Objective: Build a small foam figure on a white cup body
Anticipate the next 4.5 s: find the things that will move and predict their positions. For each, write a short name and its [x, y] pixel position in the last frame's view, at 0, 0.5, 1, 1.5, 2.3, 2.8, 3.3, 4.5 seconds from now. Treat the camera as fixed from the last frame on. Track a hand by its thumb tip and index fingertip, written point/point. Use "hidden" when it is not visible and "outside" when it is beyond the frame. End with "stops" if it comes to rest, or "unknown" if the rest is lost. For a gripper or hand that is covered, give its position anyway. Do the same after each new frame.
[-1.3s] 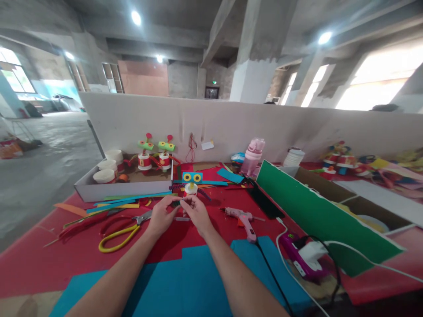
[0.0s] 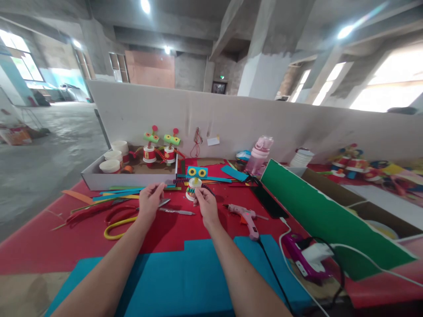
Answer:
small green and blue folded foam spring: [191, 191] [183, 195] [174, 188] [178, 193] [179, 196] [174, 193] [180, 195] [181, 196]
pink hot glue gun: [247, 216] [247, 216] [247, 216] [247, 216] [247, 216] [244, 218] [223, 220] [194, 209]
left hand: [165, 183]/[166, 189] [182, 196]/[183, 193] [174, 191]/[174, 186] [180, 195]/[179, 190] [183, 197]/[181, 194] [178, 194]/[175, 193] [183, 198]/[180, 195] [186, 199]/[181, 196]
right hand: [196, 189]/[194, 193] [185, 198]/[185, 192] [182, 201]/[183, 206] [192, 196]/[190, 197] [222, 196]/[219, 199] [246, 222]/[249, 224] [230, 214]/[225, 218] [199, 214]/[200, 218]

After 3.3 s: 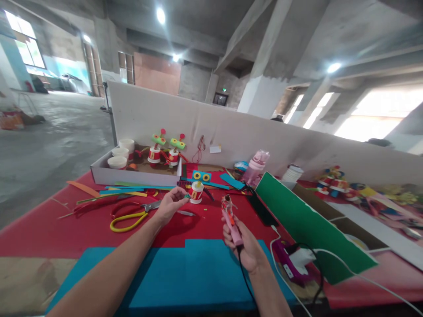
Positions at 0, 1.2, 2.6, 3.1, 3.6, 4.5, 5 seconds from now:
pink hot glue gun: [229, 218] [208, 206] hidden hidden hidden [230, 208] [232, 213]
right hand: [232, 216]/[226, 219] [206, 213]/[205, 217] unknown

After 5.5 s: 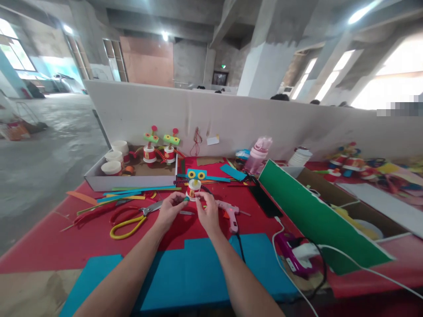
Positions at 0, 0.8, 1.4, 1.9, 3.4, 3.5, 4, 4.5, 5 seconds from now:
right hand: [197, 198]/[194, 195] [196, 199]/[193, 199] [192, 201]/[192, 200] stops

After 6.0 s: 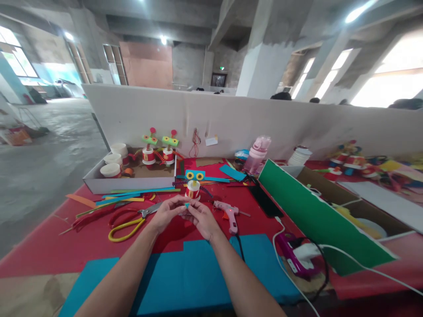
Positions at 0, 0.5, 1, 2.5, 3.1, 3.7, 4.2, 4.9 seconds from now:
small green and blue folded foam spring: [187, 205] [187, 205] [187, 203] [187, 203] [184, 203] [180, 199] [179, 198] [176, 198]
pink hot glue gun: [228, 210] [228, 210] [228, 210] [228, 210] [228, 210] [228, 210] [229, 212] [247, 210]
left hand: [186, 207]/[189, 200] [187, 208]/[188, 203] [183, 206]/[187, 201] [185, 207]/[186, 197] [184, 206]/[184, 201] [183, 203]/[182, 198] [181, 201]/[181, 197] [176, 202]/[176, 197]
right hand: [188, 206]/[187, 206] [189, 206]/[188, 205] [188, 208]/[188, 202] [190, 206]/[188, 204] [187, 208]/[185, 206] [243, 205]/[242, 214] [232, 214]/[237, 216] [240, 219]/[241, 220]

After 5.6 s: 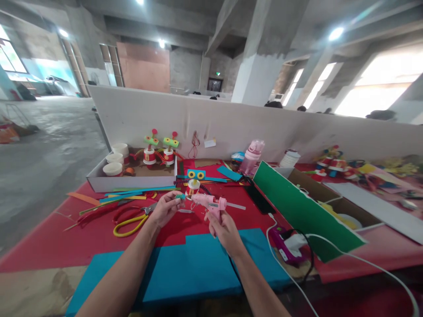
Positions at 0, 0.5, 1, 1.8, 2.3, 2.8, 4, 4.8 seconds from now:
small green and blue folded foam spring: [180, 197] [182, 197] [182, 198] [182, 197] [183, 198] [183, 198] [178, 192] [196, 161]
pink hot glue gun: [211, 204] [210, 205] [210, 204] [211, 204] [212, 205] [212, 204] [231, 205] [240, 202]
left hand: [180, 200]/[181, 196] [182, 200]/[182, 196] [182, 201]/[182, 196] [182, 201]/[183, 196] [183, 201]/[183, 196] [183, 201]/[183, 196] [175, 195]/[176, 189] [194, 163]/[195, 162]
right hand: [208, 213]/[206, 219] [208, 212]/[207, 219] [208, 211]/[208, 219] [209, 211]/[208, 219] [209, 211]/[206, 218] [209, 211]/[208, 219] [231, 207]/[236, 217] [207, 167]/[212, 176]

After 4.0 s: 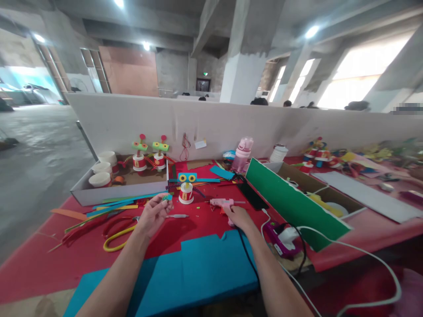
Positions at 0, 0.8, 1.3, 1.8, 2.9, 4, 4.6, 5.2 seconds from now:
small green and blue folded foam spring: [168, 198] [185, 165] [189, 168] [188, 169] [188, 171] stops
left hand: [166, 201]/[167, 195] [183, 167]/[185, 166] [186, 171]/[188, 171] [186, 173]/[187, 172] [186, 174]/[187, 174] [188, 175]/[189, 171] [190, 172]/[193, 172] [185, 172]/[189, 174]
right hand: [225, 207]/[230, 217] [197, 170]/[203, 178] [195, 170]/[200, 179] [195, 173]/[197, 179] [190, 173]/[197, 179] [192, 176]/[195, 178] stops

